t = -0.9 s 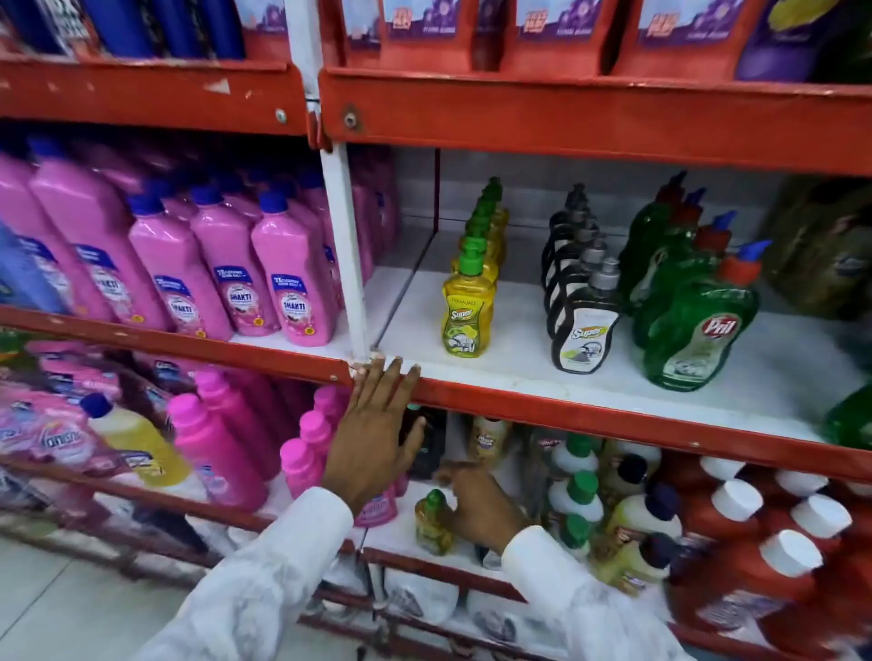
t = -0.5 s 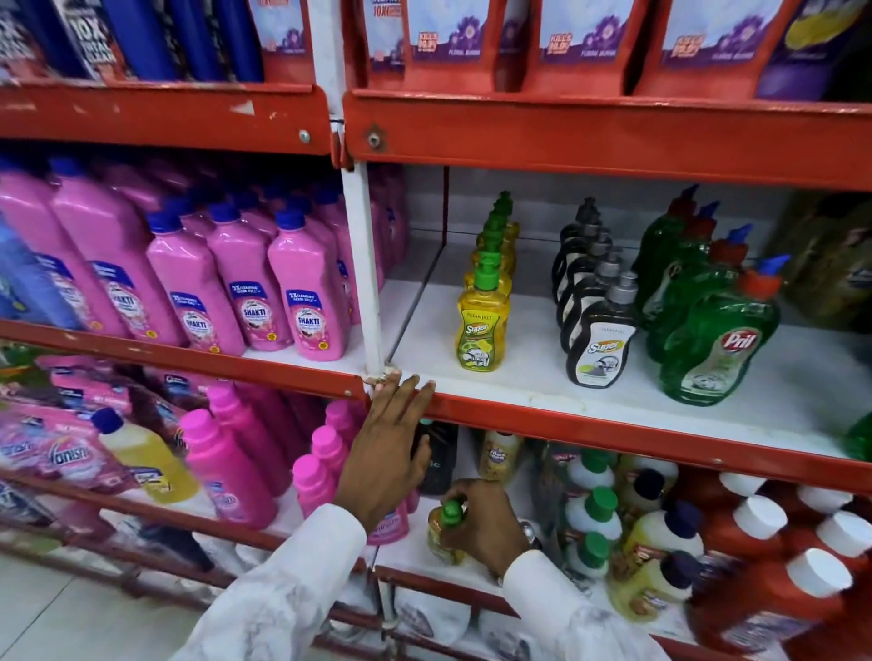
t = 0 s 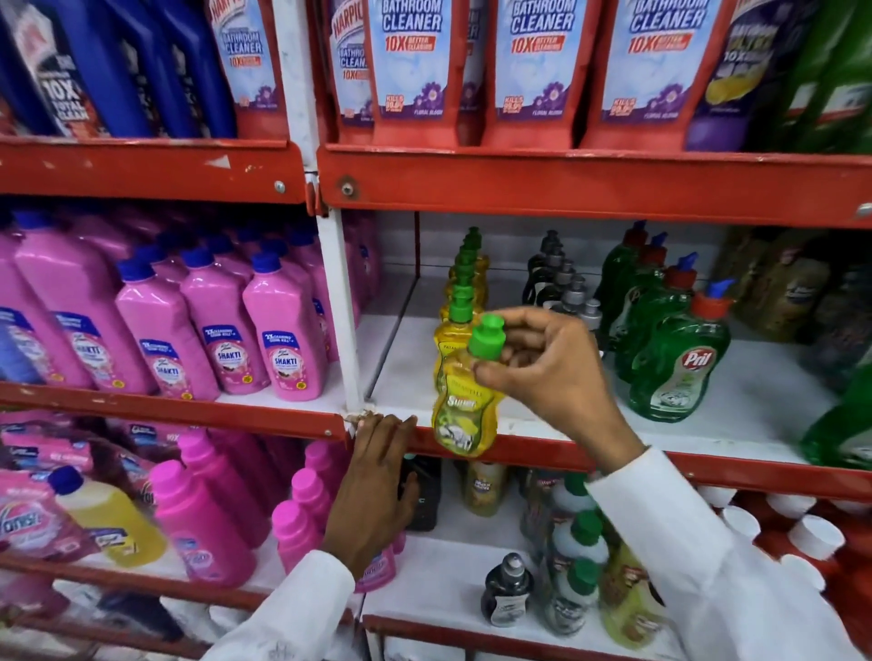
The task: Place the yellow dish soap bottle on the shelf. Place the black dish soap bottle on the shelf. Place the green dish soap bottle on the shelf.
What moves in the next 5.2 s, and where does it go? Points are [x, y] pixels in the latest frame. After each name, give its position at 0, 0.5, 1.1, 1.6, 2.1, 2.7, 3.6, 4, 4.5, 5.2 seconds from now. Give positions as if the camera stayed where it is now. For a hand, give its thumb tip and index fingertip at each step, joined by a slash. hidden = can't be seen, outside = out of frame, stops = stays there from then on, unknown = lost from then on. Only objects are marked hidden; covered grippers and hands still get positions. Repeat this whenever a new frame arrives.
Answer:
yellow dish soap bottle with green cap: [467, 395] [447, 382] stops
black dish soap bottle with grey cap: [507, 593] [507, 593] [507, 593] [513, 585] [620, 406] [590, 391] stops
green Pril dish soap bottle: [845, 425] [845, 425] [845, 425] [845, 425] [845, 425] [845, 425] outside outside [759, 386] [722, 388]
left hand: [410, 477]/[411, 419] [411, 496]/[411, 419] [460, 494]/[446, 431] [484, 490]/[470, 431] [507, 478]/[508, 435] [522, 479]/[516, 437] [592, 505]/[596, 446] [593, 501]/[600, 447] [594, 503]/[601, 448] [682, 432]/[658, 398]
right hand: [469, 373]/[475, 330] [437, 363]/[447, 323] [518, 537]/[513, 509] [510, 575]/[512, 560] [624, 394]/[634, 347] [581, 364]/[591, 333] [834, 410]/outside [759, 392]/[851, 371] [668, 388]/[735, 372] [718, 434]/[715, 400]

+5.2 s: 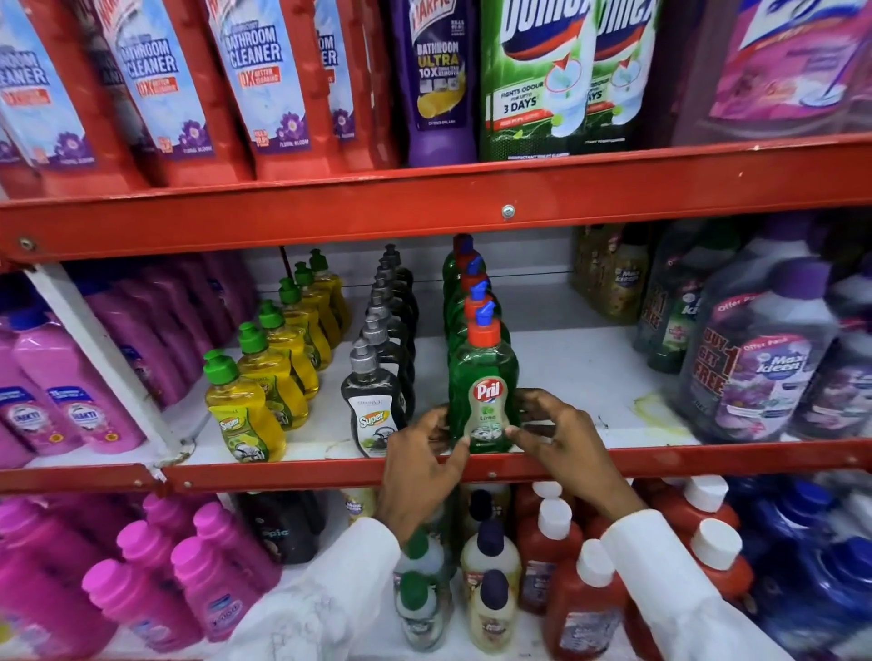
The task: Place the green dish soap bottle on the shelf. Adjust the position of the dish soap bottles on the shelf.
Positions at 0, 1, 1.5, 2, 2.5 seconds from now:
left hand: [468, 434]/[453, 403] [357, 438]/[341, 396] [369, 444]/[365, 408] [208, 437]/[194, 412] [247, 450]/[237, 417]
right hand: [506, 431]/[508, 397] [402, 441]/[402, 410] [400, 440]/[403, 412] [296, 457]/[290, 428] [271, 448]/[272, 421]

